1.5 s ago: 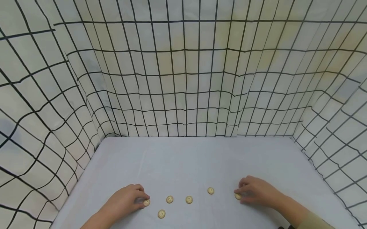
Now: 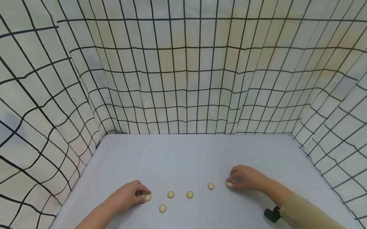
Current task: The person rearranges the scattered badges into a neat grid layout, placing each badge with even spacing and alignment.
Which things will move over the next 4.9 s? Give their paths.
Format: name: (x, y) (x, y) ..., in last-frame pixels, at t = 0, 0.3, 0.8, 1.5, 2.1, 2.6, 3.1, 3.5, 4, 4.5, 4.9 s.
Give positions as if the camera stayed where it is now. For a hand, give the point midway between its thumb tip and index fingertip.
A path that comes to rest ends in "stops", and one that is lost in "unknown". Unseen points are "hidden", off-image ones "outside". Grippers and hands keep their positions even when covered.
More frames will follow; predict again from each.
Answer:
round cream badge: (229, 184) (220, 177) (204, 166) (194, 154) stops
right hand: (221, 184) (212, 178) (197, 167) (187, 155) (188, 153) (190, 153) (196, 160) (201, 175) (203, 185) stops

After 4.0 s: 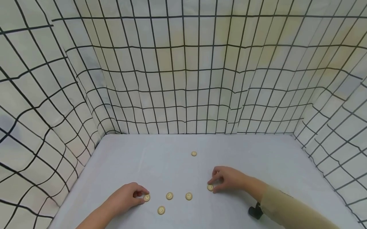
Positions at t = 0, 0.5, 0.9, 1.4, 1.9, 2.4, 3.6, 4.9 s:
round cream badge: (210, 188) (210, 187) (210, 188) (212, 179) (213, 164) (210, 154) stops
right hand: (203, 187) (203, 187) (203, 187) (205, 179) (206, 165) (204, 155) (203, 153) (186, 189)

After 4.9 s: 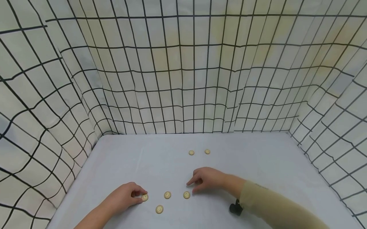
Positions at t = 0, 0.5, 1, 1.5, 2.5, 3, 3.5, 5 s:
round cream badge: (186, 195) (187, 195) (186, 195) (195, 184) (221, 154) (224, 150) stops
right hand: (183, 188) (180, 194) (180, 194) (188, 184) (214, 154) (216, 151) (217, 150) (171, 184)

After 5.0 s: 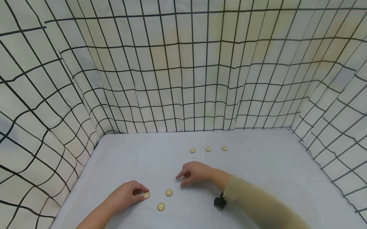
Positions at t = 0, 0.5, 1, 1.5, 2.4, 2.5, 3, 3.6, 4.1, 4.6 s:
round cream badge: (169, 193) (169, 193) (169, 193) (174, 182) (210, 159) (215, 158) (228, 158) stops
right hand: (172, 182) (162, 192) (162, 193) (168, 182) (202, 158) (207, 158) (220, 158) (220, 158) (219, 158) (207, 162)

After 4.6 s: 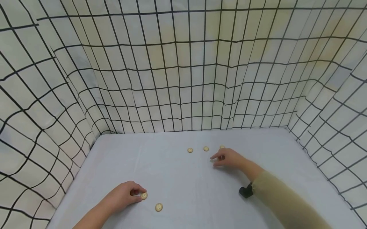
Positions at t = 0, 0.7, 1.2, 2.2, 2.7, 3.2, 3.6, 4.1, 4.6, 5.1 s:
round cream badge: (159, 207) (159, 207) (159, 207) (159, 208) (159, 207) (161, 203) (173, 191) (197, 169) (208, 158) (208, 157)
right hand: (205, 162) (171, 186) (156, 201) (153, 207) (153, 207) (155, 203) (166, 191) (190, 169) (200, 159) (200, 158)

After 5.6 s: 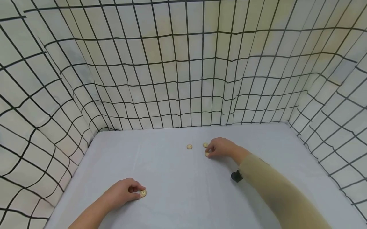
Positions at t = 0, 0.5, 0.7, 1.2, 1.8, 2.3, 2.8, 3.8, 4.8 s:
round cream badge: (143, 193) (143, 193) (143, 192) (143, 193) (143, 192) (142, 192) (144, 188) (174, 162) (190, 156)
left hand: (137, 193) (136, 193) (137, 193) (137, 193) (137, 192) (137, 193) (138, 188) (167, 162) (182, 155)
right hand: (200, 154) (199, 154) (200, 152) (215, 152) (218, 153) stops

